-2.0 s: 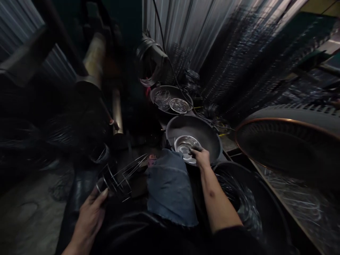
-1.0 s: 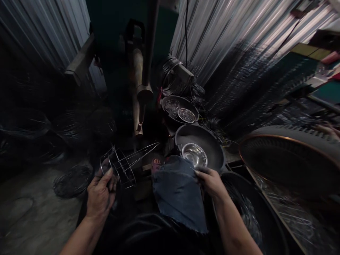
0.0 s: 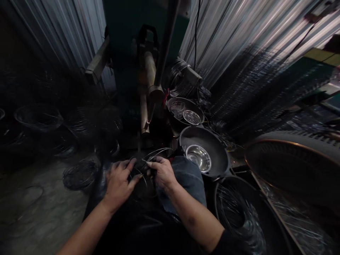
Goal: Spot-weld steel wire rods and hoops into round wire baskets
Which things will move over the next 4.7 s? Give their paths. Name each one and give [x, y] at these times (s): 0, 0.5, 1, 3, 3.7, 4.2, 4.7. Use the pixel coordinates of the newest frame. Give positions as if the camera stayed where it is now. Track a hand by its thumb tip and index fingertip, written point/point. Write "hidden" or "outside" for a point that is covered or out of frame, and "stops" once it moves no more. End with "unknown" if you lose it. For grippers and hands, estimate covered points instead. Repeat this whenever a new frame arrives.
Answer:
round wire basket: [137, 169] [140, 150] [140, 138] [134, 169] [152, 178] [149, 170] [149, 169]
short steel rod: [144, 161] [154, 146] [150, 132] hidden hidden hidden hidden
left hand: [138, 173]/[136, 160] [144, 156]/[143, 147] [142, 140]/[142, 132] [127, 148]/[128, 146] [148, 184]/[149, 173] [144, 174]/[142, 172] [138, 182]/[141, 176]
right hand: [148, 163]/[149, 163] [155, 149]/[155, 150] [150, 133]/[152, 136] [157, 179]/[157, 172] [156, 172]/[156, 171] [185, 154]/[183, 153] [192, 157]/[194, 158]

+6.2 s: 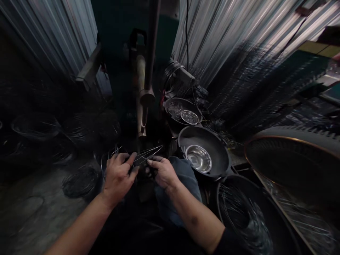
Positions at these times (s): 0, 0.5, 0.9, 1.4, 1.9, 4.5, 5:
round wire basket: [132, 161] [135, 147] [134, 141] [131, 138] [129, 138] hidden hidden
short steel rod: [146, 159] [146, 143] [145, 135] [144, 130] hidden hidden hidden
left hand: [136, 163]/[136, 153] [139, 151]/[139, 141] [138, 141]/[139, 132] [139, 134]/[139, 129] [139, 130]/[137, 127] outside unknown
right hand: [147, 161]/[146, 161] [147, 146]/[149, 148] [145, 138]/[147, 138] [144, 132]/[145, 130] [133, 151]/[131, 146] outside/[34, 244] unknown

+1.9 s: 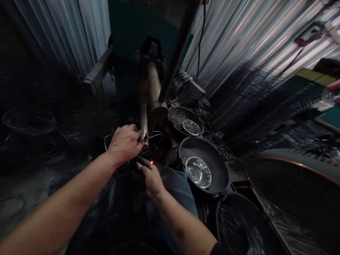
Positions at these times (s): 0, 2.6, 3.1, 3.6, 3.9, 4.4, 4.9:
left hand: [144, 140]/[141, 136] outside unknown
right hand: [136, 163]/[134, 157] outside unknown

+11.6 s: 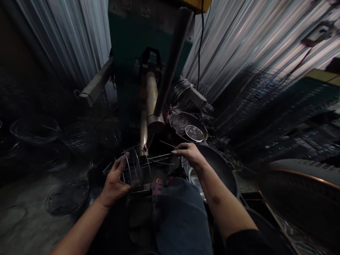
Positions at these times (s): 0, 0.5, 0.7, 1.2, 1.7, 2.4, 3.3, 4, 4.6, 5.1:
curved wire basket frame: [133, 169] [133, 165] [133, 163] [133, 161] [134, 160] [139, 161] [140, 160] [140, 155] [143, 154] [144, 155]
curved wire hoop piece: [159, 154] [158, 151] [158, 150] [158, 148] [158, 146] [160, 145] hidden hidden hidden hidden
left hand: [137, 178]/[128, 153] [136, 171]/[128, 147] [137, 170]/[128, 146] [137, 169]/[128, 144] [138, 167]/[129, 143] [139, 167]/[131, 142] [138, 169]/[127, 143] [137, 165]/[126, 140] [139, 162]/[127, 138] [138, 162]/[128, 138]
right hand: [172, 152]/[175, 152] [170, 148]/[174, 148] [170, 146]/[173, 146] [170, 145]/[173, 145] [170, 144]/[174, 144] [171, 142]/[174, 143] [179, 151]/[181, 152] [162, 148]/[166, 150] [162, 144]/[166, 146] [167, 142]/[169, 143]

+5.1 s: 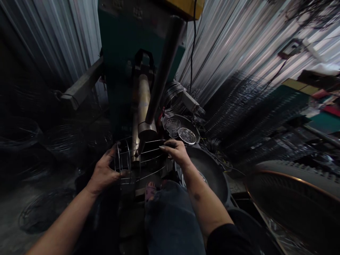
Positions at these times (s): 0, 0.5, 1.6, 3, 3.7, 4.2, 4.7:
curved wire basket frame: [135, 161] [133, 160] [132, 158] [136, 159] [126, 217] [120, 234] [115, 204]
left hand: [129, 168]/[118, 143] [128, 170]/[118, 144] [130, 170]/[119, 143] [129, 173]/[119, 144] [110, 216]/[106, 204] outside/[117, 218] [114, 219]/[101, 190]
right hand: [159, 147]/[162, 148] [159, 149]/[164, 150] [160, 149]/[163, 150] [157, 149]/[161, 148] outside [124, 196]/[127, 202] [135, 192]/[137, 185]

